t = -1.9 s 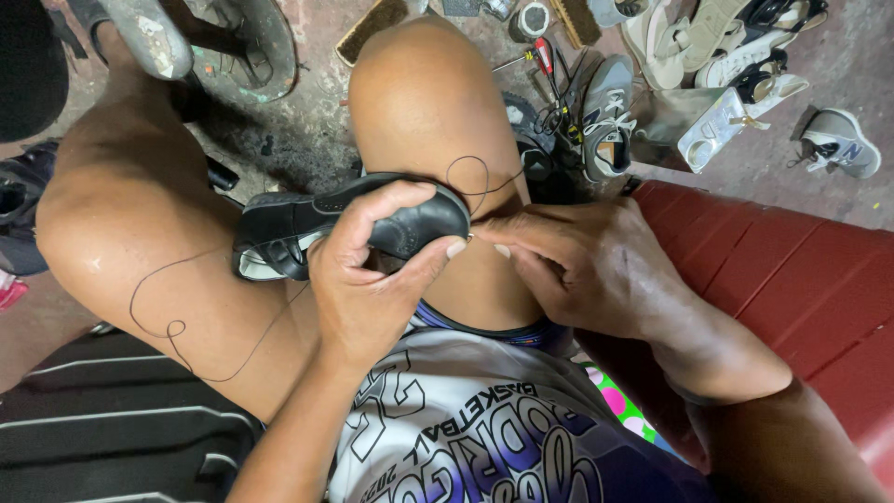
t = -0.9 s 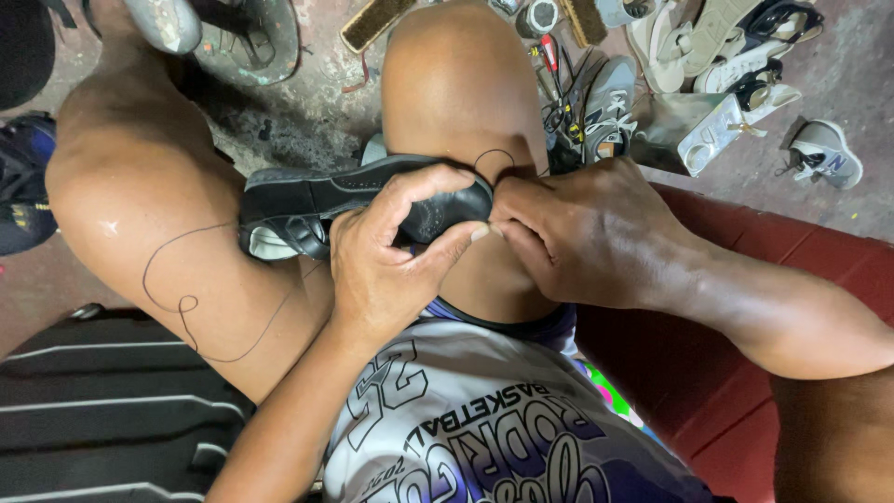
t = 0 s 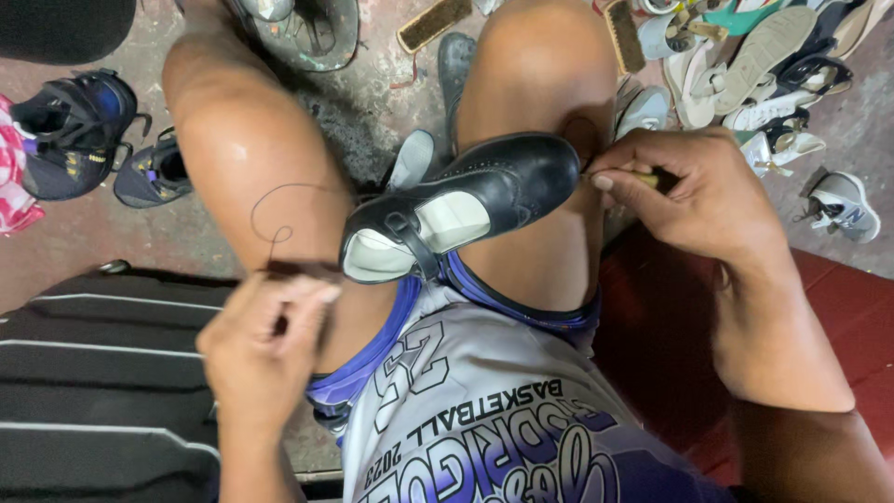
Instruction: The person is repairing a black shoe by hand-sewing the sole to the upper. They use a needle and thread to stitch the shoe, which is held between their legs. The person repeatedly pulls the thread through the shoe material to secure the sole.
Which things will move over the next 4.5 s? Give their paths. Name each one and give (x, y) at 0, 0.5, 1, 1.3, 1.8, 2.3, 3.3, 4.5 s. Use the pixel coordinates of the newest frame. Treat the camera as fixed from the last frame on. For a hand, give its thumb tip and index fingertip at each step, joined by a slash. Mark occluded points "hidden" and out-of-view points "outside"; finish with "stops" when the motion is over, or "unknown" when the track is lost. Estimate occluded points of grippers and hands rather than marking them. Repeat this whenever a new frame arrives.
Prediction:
black strap shoe: (464, 204) (464, 204) (477, 199) (524, 192) (576, 199) (581, 189) (571, 190) (523, 186)
brass-handled stitching awl: (640, 177) (666, 179) (701, 180) (746, 190) hidden hidden hidden (739, 187)
black thread: (279, 238) (273, 216) (323, 223) hidden hidden hidden hidden hidden
left hand: (324, 290)/(313, 285) (342, 226)/(363, 173) (251, 213)/(254, 213) (203, 191)/(189, 155) (402, 162)/(413, 162) (395, 166)/(406, 99) (34, 99)/(73, 121) (501, 224)/(492, 205)
right hand: (607, 180)/(602, 167) (565, 234)/(581, 132) (508, 206)/(506, 144) (576, 197)/(577, 143) (626, 199)/(631, 151) (631, 188)/(636, 139) (630, 196)/(632, 140) (569, 192)/(578, 141)

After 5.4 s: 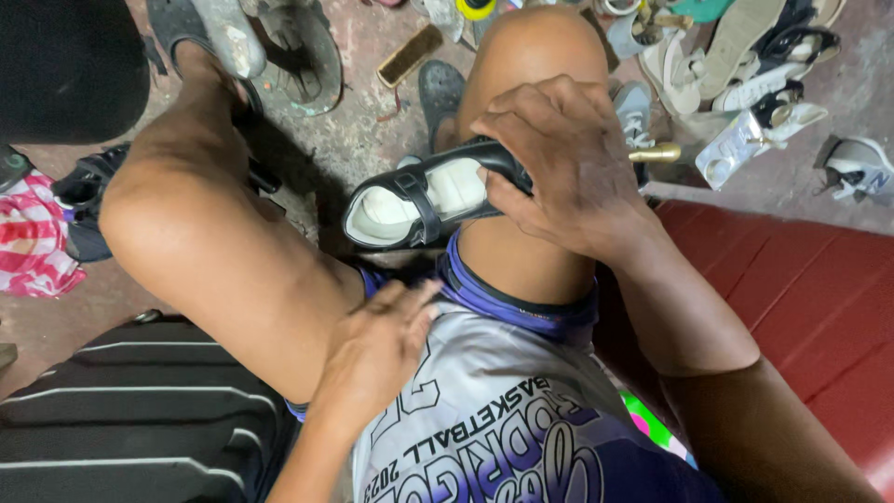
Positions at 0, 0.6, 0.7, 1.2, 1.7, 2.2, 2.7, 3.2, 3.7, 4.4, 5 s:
black strap shoe: (447, 189) (439, 186) (442, 188) (428, 214) (415, 211) (420, 200) (422, 203) (415, 199) (413, 199) (415, 199) (401, 208)
brass-handled stitching awl: (651, 155) (641, 162) (636, 164) (625, 169) (585, 195) (506, 194) hidden hidden hidden hidden (509, 191)
left hand: (428, 313)/(431, 285) (489, 233)/(464, 199) (472, 233)/(458, 211) (365, 263)/(372, 250) (410, 233)/(409, 248) (421, 233)/(420, 251) (441, 226)/(432, 249) (431, 228)/(433, 246) (426, 228)/(442, 242) (418, 229)/(421, 230) (401, 228)/(404, 229)
right hand: (485, 180)/(481, 127) (469, 201)/(463, 141) (465, 211)/(455, 150) (456, 245)/(426, 163) (570, 210)/(552, 178) (564, 222)/(523, 183) (554, 211)/(514, 203) (534, 211)/(519, 210) (523, 211)/(514, 209) (526, 200)/(516, 191) (493, 209)/(543, 188)

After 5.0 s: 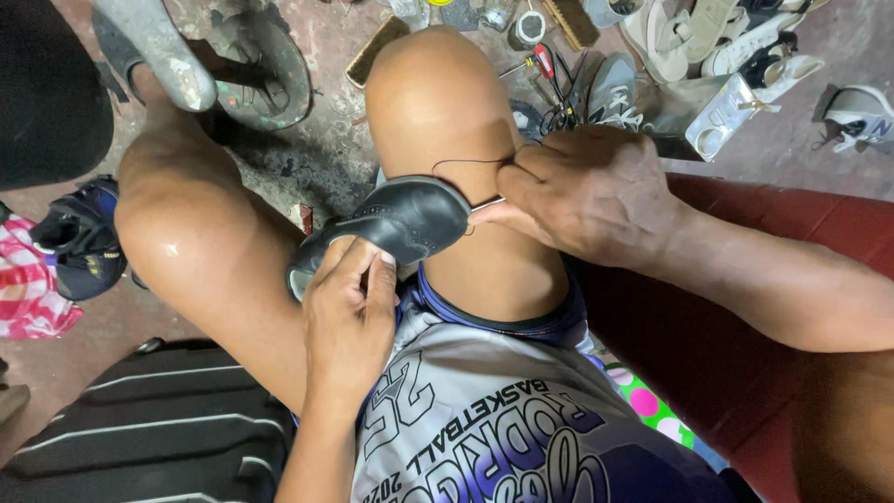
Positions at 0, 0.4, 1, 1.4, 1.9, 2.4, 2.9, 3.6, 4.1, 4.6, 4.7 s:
black strap shoe: (383, 231) (384, 235) (387, 235) (387, 235) (433, 210) (375, 234) stops
brass-handled stitching awl: (496, 201) (514, 194) (552, 207) (528, 207) (497, 208) (520, 181) (532, 201) (550, 231) (530, 234) (512, 237) (548, 226)
black thread: (468, 162) (473, 164) (480, 218) (497, 213) (445, 233) (468, 176) (488, 208) (506, 224) (494, 248) (500, 237) (497, 177)
left hand: (385, 251)/(390, 251) (382, 276)/(389, 248) (432, 284)/(415, 261) (480, 229)/(472, 217) (418, 204)/(409, 198) (418, 230)/(395, 174) (412, 227)/(398, 167) (507, 248)/(518, 132) (525, 268)/(490, 132) (522, 246)/(484, 126) (442, 264)/(448, 211)
right hand: (480, 222)/(532, 196) (490, 228)/(548, 186) (516, 231)/(583, 203) (511, 228)/(571, 198) (459, 254)/(440, 159) (499, 190)/(496, 164) (635, 119)/(632, 78) (495, 242)/(497, 228) (758, 13)/(749, 32) (533, 219)/(509, 183) (556, 222)/(524, 175)

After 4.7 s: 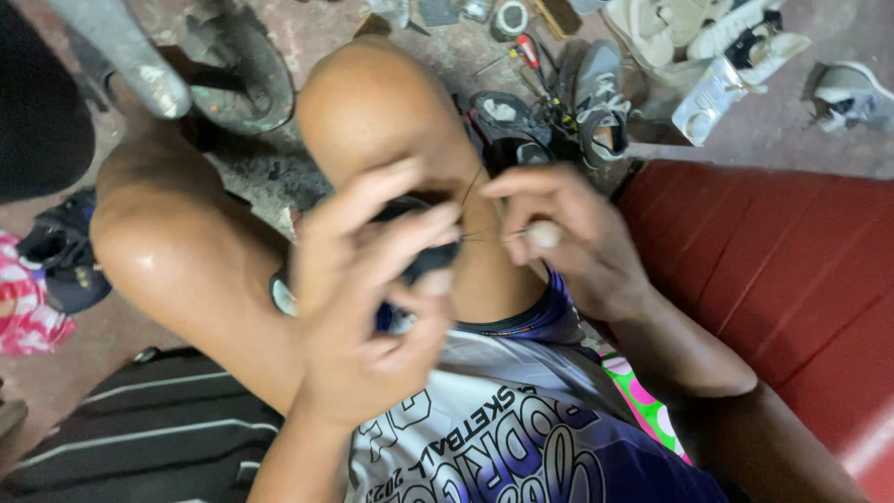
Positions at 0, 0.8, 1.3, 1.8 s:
black strap shoe: (391, 245) (345, 272) (348, 271) (344, 265)
brass-handled stitching awl: (528, 233) (489, 227) (487, 215) (476, 212)
black thread: (472, 189) (324, 335) (279, 355) (212, 359)
left hand: (422, 278)/(421, 229) (350, 314)/(327, 353) (122, 385)/(128, 423) (351, 278)/(327, 283)
right hand: (535, 230)/(502, 183) (433, 267)/(427, 188) (439, 249)/(434, 187) (427, 253)/(420, 186)

